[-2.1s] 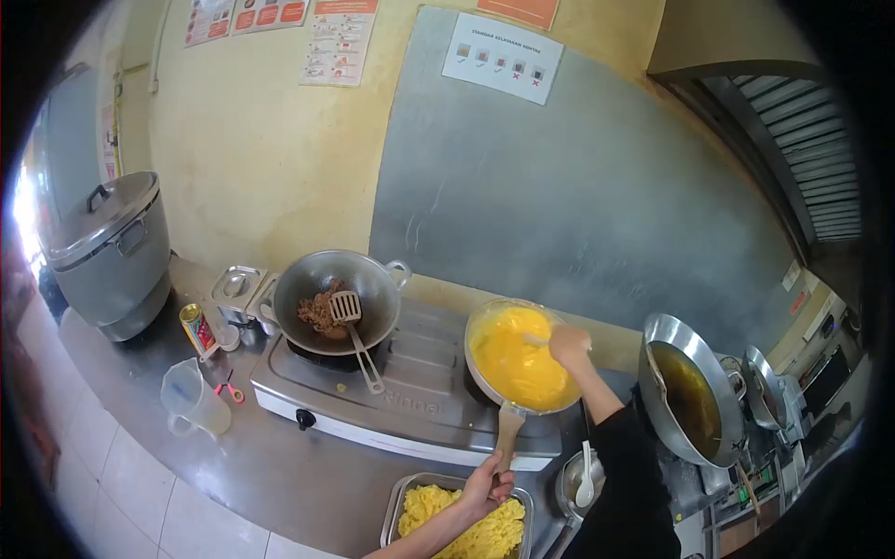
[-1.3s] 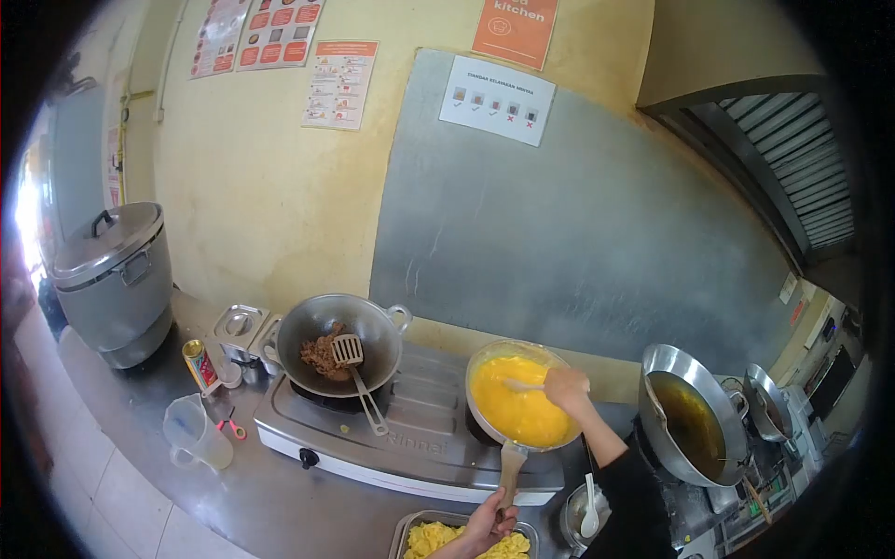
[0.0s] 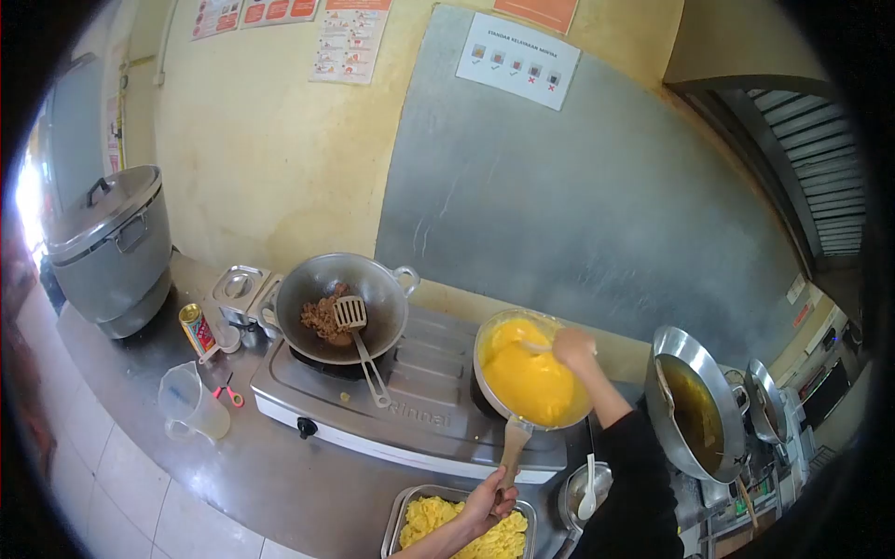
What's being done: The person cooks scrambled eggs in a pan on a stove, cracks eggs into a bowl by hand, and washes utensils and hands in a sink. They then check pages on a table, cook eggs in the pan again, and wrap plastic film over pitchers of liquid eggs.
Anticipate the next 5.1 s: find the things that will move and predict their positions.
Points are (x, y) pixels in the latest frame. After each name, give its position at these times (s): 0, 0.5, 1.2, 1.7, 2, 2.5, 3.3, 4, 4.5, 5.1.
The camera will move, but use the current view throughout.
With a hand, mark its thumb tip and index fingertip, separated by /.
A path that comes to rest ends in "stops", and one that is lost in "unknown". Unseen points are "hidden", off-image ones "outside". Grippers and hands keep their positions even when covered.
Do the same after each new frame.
cream plastic cooking spoon: (543, 347) (573, 410) (575, 370) (546, 393) (547, 350) (566, 405) (558, 358) (602, 388) (541, 328) (594, 402)
right hand: (559, 341)/(561, 344) (597, 407)/(600, 407) (588, 363)/(595, 364) (563, 396)/(570, 398) (565, 347)/(568, 349) (584, 410)/(589, 409) (568, 352)/(570, 353) (619, 386)/(621, 386) (570, 331)/(560, 321) (619, 396)/(616, 393)

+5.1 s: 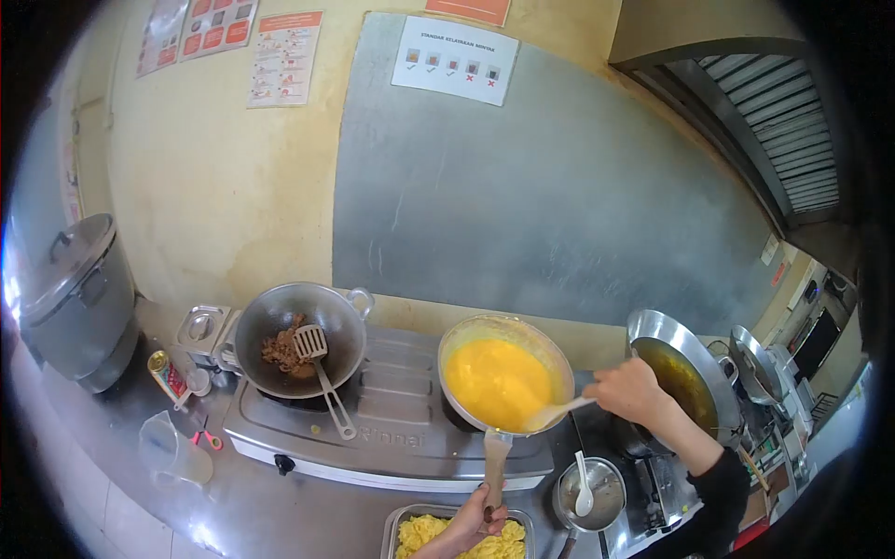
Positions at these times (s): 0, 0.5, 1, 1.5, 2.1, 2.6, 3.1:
cream plastic cooking spoon: (568, 407) (489, 370) (562, 402) (503, 377) (546, 411) (551, 420) hidden
frying pan with wooden handle: (505, 375) (503, 379) (500, 379) (501, 379) (498, 380) (534, 392) hidden
left hand: (484, 481)/(509, 483) (487, 481)/(511, 481) (488, 481)/(511, 482) (487, 481)/(511, 481) (486, 476)/(510, 479) (462, 521)/(486, 520) unknown
right hand: (595, 396)/(591, 394) (513, 374)/(515, 373) (579, 394)/(586, 391) (525, 374)/(530, 375) (571, 407)/(574, 402) outside unknown

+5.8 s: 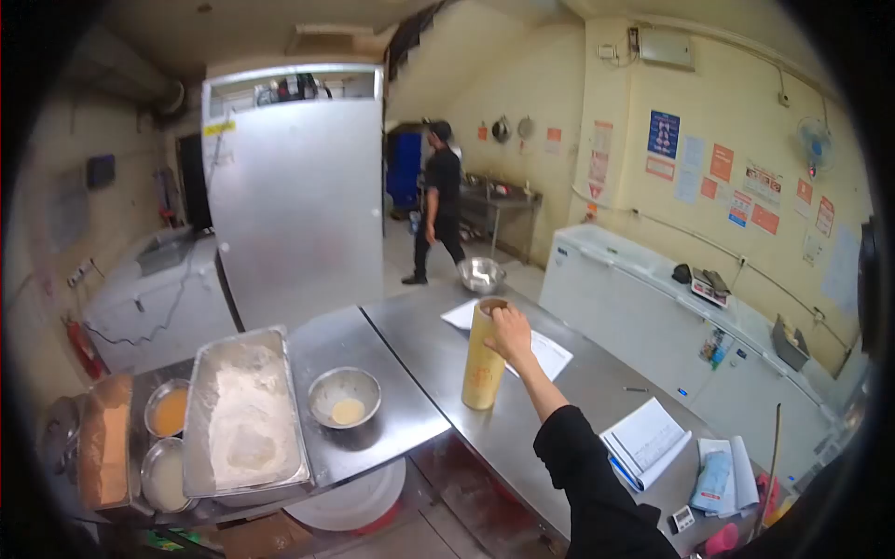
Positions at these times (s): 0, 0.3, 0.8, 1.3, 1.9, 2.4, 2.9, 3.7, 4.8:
roll of plastic cling film: (485, 355) (508, 399) hidden hidden hidden hidden hidden hidden (769, 501)
left hand: outside/(406, 558) (456, 498)/(446, 480) outside unknown
right hand: (482, 332)/(495, 314) (519, 381)/(543, 389) unknown

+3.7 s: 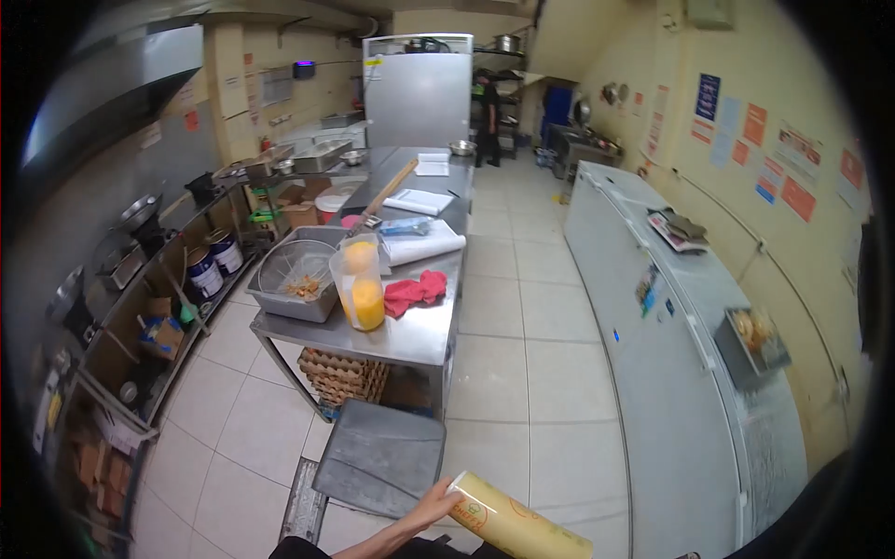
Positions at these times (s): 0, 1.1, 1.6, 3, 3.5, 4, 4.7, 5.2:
roll of plastic cling film: (517, 525) (416, 300) (421, 286) (424, 291) (422, 288) (422, 291) (429, 281) (441, 284)
left hand: (459, 490)/(460, 488) (365, 275)/(328, 281) (383, 289)/(357, 302) (444, 271)/(434, 260) (441, 268)/(427, 260) (442, 266)/(436, 261) (449, 270)/(444, 271) (447, 297)/(441, 296)
right hand: (590, 545)/(586, 532) (442, 263)/(436, 264) (449, 262)/(440, 258) (447, 266)/(442, 260) (445, 260)/(438, 256) (446, 264)/(443, 261) (443, 258)/(444, 258) (438, 249)/(440, 257)

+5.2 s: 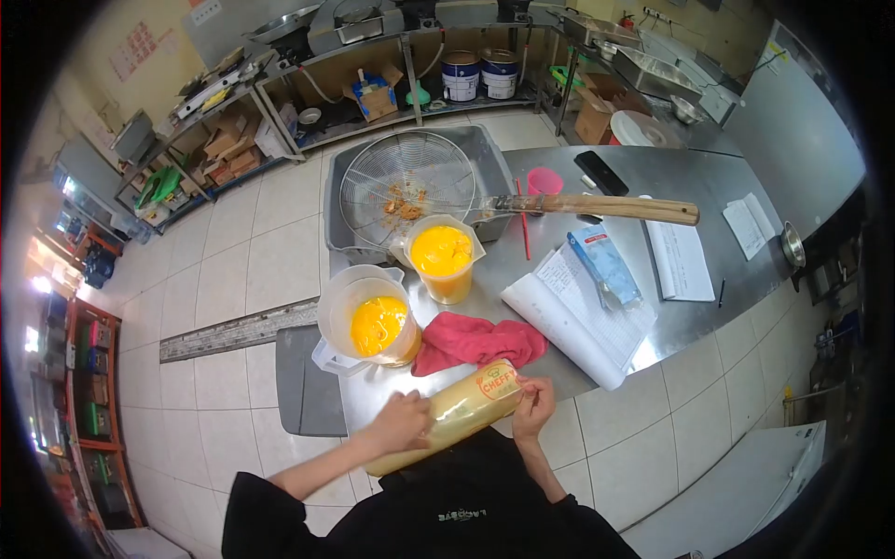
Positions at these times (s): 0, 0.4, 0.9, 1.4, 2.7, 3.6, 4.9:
roll of plastic cling film: (445, 416) (435, 409) (430, 411) (427, 418) (392, 391) stops
left hand: (429, 431)/(425, 421) (395, 448)/(395, 426) (387, 457)/(384, 440) (384, 473)/(371, 451) (208, 299)/(212, 311) (332, 290)/(344, 257) (325, 327)/(331, 302)
right hand: (527, 380)/(522, 384) (516, 356)/(514, 364) (502, 348)/(502, 353) (494, 343)/(493, 346) (429, 181)/(424, 187) (412, 301)/(408, 285) (442, 374)/(438, 346)

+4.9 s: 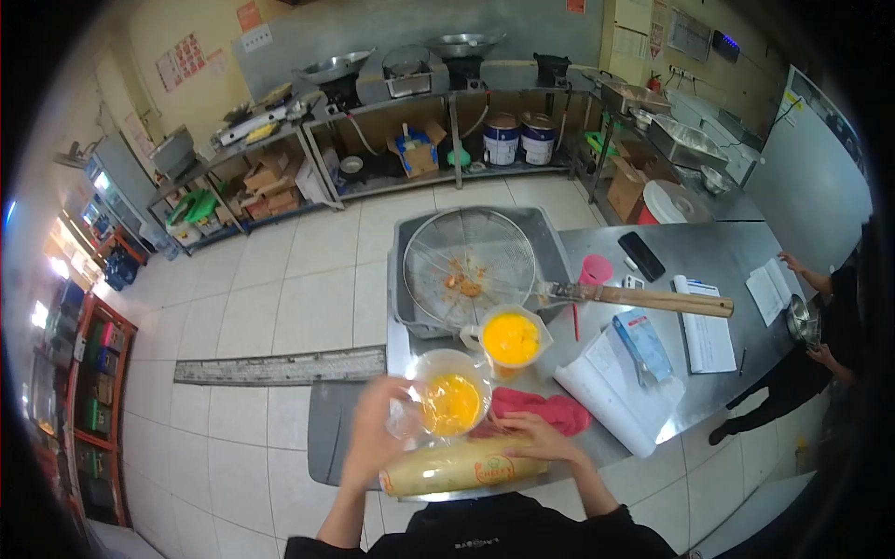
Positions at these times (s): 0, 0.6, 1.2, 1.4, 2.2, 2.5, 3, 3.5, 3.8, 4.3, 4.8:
roll of plastic cling film: (463, 465) (471, 472) (471, 464) (461, 467) (461, 497) (461, 494) (465, 485) (474, 484) (468, 481) (537, 514) (586, 437)
left hand: (422, 412)/(426, 388) (513, 453)/(510, 448) (509, 465)/(511, 453) (497, 440)/(502, 433) (510, 435)/(509, 434) (507, 455)/(507, 447) (503, 499)/(506, 493) (488, 496)/(486, 486) (505, 449)/(507, 444) (497, 438)/(502, 433) (484, 471)/(486, 465)
right hand: (505, 447)/(500, 421) (520, 451)/(529, 446) (538, 442)/(556, 409) (523, 440)/(546, 420) (524, 518)/(531, 515) (530, 515)/(533, 511) (507, 505)/(523, 493) (537, 496)/(558, 487) (536, 495)/(566, 485) (630, 510)/(666, 482) (619, 432)/(640, 392)

